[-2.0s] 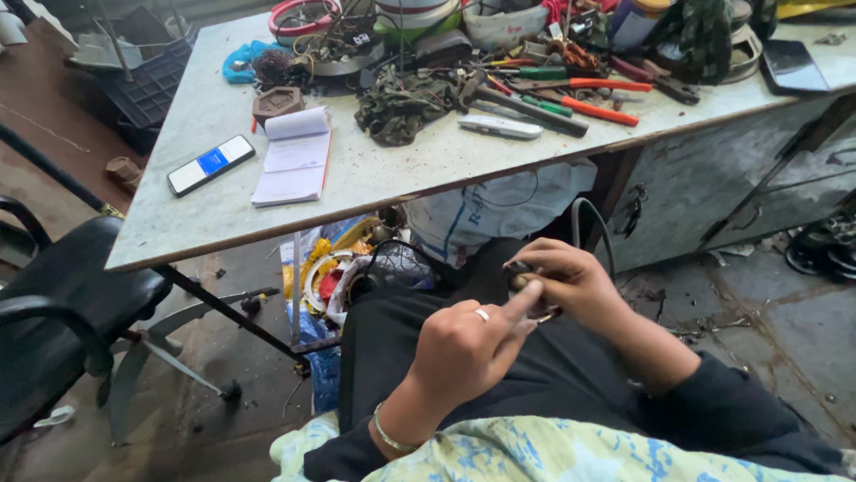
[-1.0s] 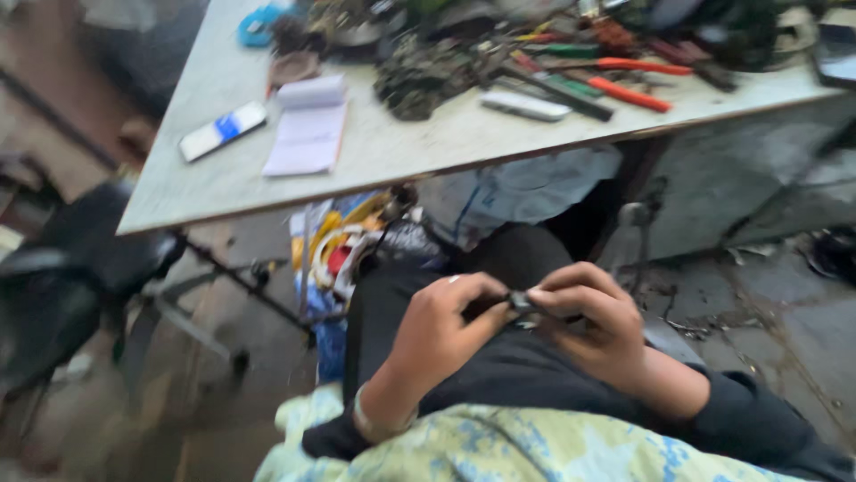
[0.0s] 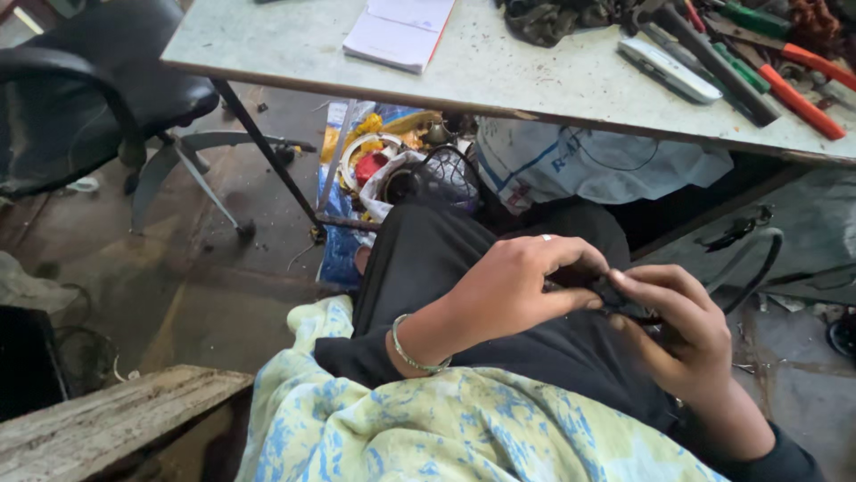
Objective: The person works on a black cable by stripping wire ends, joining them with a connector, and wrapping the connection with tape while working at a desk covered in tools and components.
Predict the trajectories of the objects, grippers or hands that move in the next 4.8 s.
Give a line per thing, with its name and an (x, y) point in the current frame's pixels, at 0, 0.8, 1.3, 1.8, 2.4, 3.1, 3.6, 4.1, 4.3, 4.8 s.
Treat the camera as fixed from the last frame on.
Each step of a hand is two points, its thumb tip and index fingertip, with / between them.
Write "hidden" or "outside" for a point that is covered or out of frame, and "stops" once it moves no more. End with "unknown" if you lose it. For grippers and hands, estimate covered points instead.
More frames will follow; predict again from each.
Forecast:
black cable with connector: (609, 291) (590, 285) (584, 288) (554, 284) (540, 274) (561, 300) (547, 309) (552, 303) (534, 298) (550, 304)
left hand: (596, 303)/(599, 269) (599, 290)/(589, 263) (579, 297)/(574, 274) (556, 261)/(555, 266) (656, 384)/(651, 339) (670, 425)/(657, 352) (647, 407)/(632, 341) (627, 388)/(609, 330) (620, 382)/(597, 328) (659, 414)/(641, 364)
right hand: (618, 317)/(621, 279) (587, 316)/(593, 273) (576, 314)/(596, 280) (575, 331)/(559, 304) (678, 372)/(648, 331) (747, 338)/(705, 303) (704, 305)/(665, 277) (604, 370)/(578, 334) (604, 385)/(585, 347) (549, 366)/(523, 341)

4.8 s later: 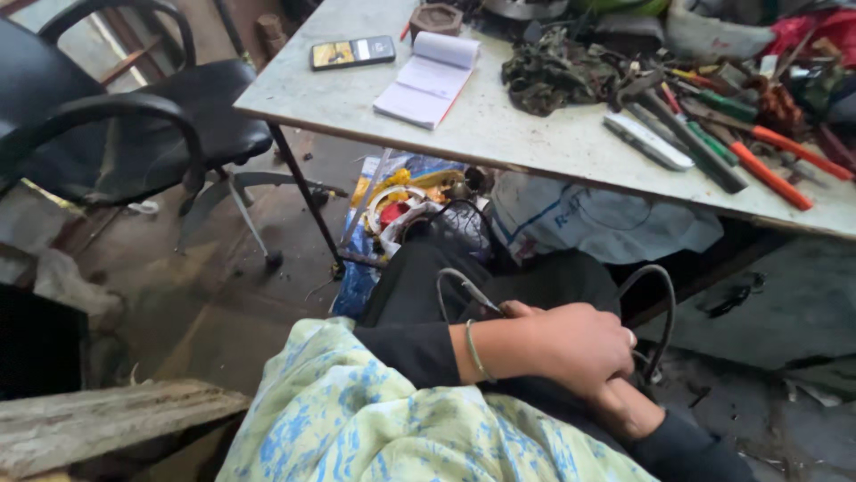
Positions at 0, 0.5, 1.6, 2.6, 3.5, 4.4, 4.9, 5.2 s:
black cable with connector: (500, 311) (511, 309) (524, 290) (542, 315) (570, 313) (547, 317) stops
left hand: (613, 426)/(603, 381) (516, 287)/(525, 278) (532, 300)/(513, 286) (530, 333)/(523, 308) (574, 358)/(551, 349) (542, 336)/(539, 324) (536, 339)/(537, 310) (530, 312)/(526, 295)
right hand: (499, 366)/(475, 342) (528, 347)/(502, 324) (528, 305)/(524, 279) (552, 330)/(543, 301) (572, 281)/(577, 263) (568, 332)/(561, 319) (553, 343)/(547, 309) (539, 351)/(538, 293)

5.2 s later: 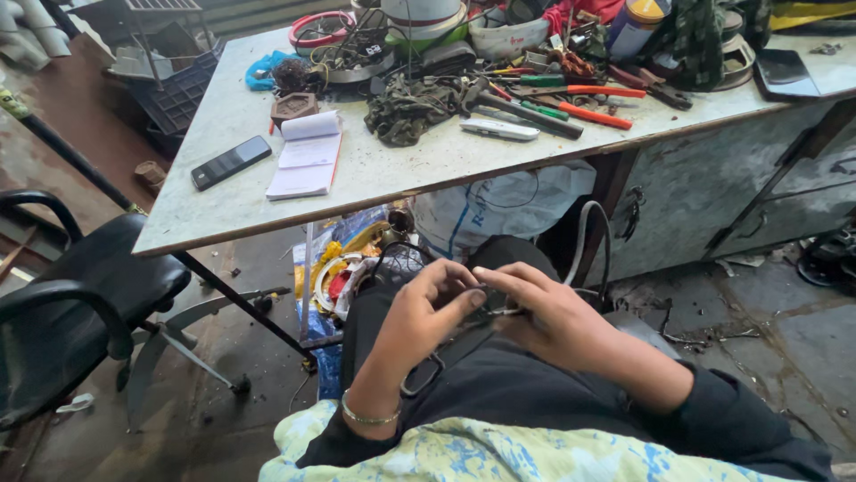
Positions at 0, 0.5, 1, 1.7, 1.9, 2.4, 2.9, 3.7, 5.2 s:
black cable with connector: (492, 300) (481, 295) (496, 305) (487, 279) (489, 281) (502, 285) (504, 288) (504, 296) (525, 329)
left hand: (480, 296)/(473, 285) (459, 286)/(455, 271) (477, 289)/(471, 286) (473, 276)/(477, 258) (474, 282)/(481, 264) (493, 298)/(501, 270) (492, 295)/(490, 274) (505, 300)/(492, 296) (534, 331)/(513, 325)
right hand: (502, 327)/(478, 277) (480, 355)/(477, 333) (487, 316)/(484, 282) (490, 302)/(482, 285) (498, 304)/(489, 287) (519, 300)/(526, 282) (526, 304)/(514, 273) (521, 311)/(509, 295) (532, 331)/(517, 332)

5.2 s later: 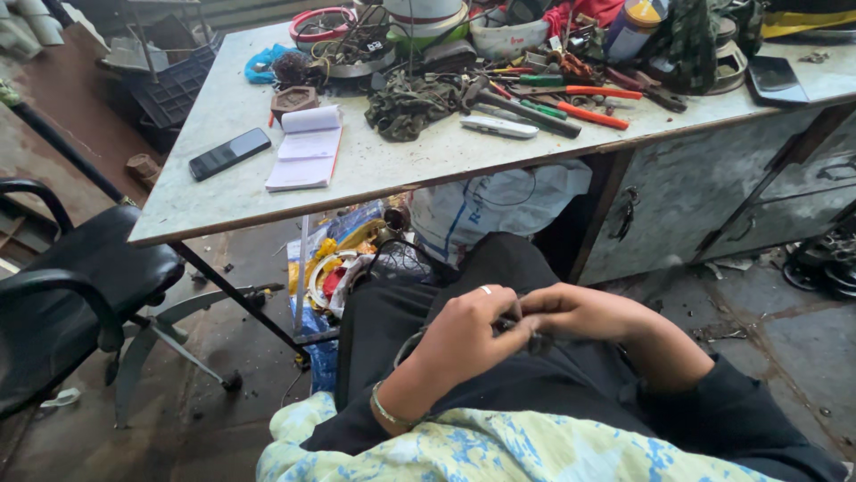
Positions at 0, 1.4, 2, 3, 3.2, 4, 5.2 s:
black cable with connector: (522, 325) (530, 321) (489, 273) (473, 262) (467, 258) (501, 273) (575, 328)
left hand: (532, 326)/(511, 320) (526, 338)/(525, 317) (487, 279)/(486, 265) (461, 261)/(473, 248) (452, 255)/(467, 248) (482, 279)/(482, 259) (560, 343)/(568, 305)
right hand: (528, 328)/(514, 329) (543, 326)/(532, 315) (512, 320)/(497, 297) (495, 282)/(475, 274) (492, 283)/(469, 272) (521, 298)/(516, 277) outside

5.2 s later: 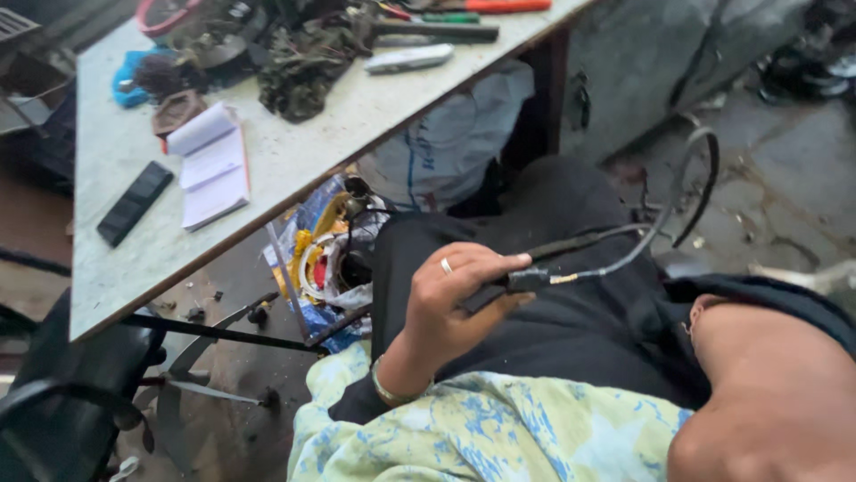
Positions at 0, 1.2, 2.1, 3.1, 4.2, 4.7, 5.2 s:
black cable with connector: (538, 278) (395, 176) (333, 223) (342, 224) (346, 209) (352, 215) (442, 261)
left hand: (528, 297)/(522, 259) (394, 189)/(372, 163) (331, 236)/(307, 225) (338, 234)/(316, 223) (345, 221)/(320, 203) (355, 231)/(317, 206) (439, 284)/(414, 255)
right hand: outside/(819, 448) (432, 222)/(376, 191) outside outside outside (386, 226)/(336, 193) (484, 245)/(454, 239)

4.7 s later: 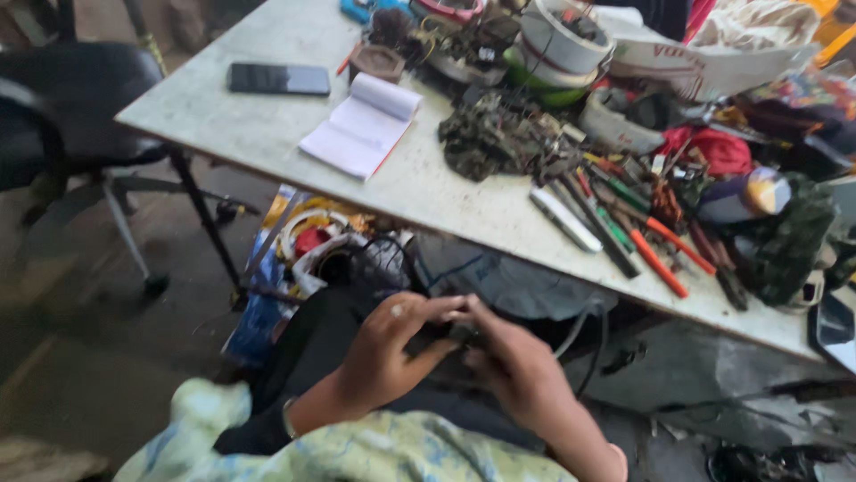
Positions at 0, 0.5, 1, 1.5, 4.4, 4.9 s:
black cable with connector: (463, 329) (512, 474) (488, 471) (460, 436) hidden hidden
left hand: (451, 342)/(454, 300) outside/(512, 460) outside/(475, 470) (457, 472)/(446, 430) unknown
right hand: (471, 361)/(470, 302) outside/(538, 466) (519, 475)/(514, 450) (487, 463)/(468, 421) (379, 299)/(381, 299) (379, 300)/(381, 299)

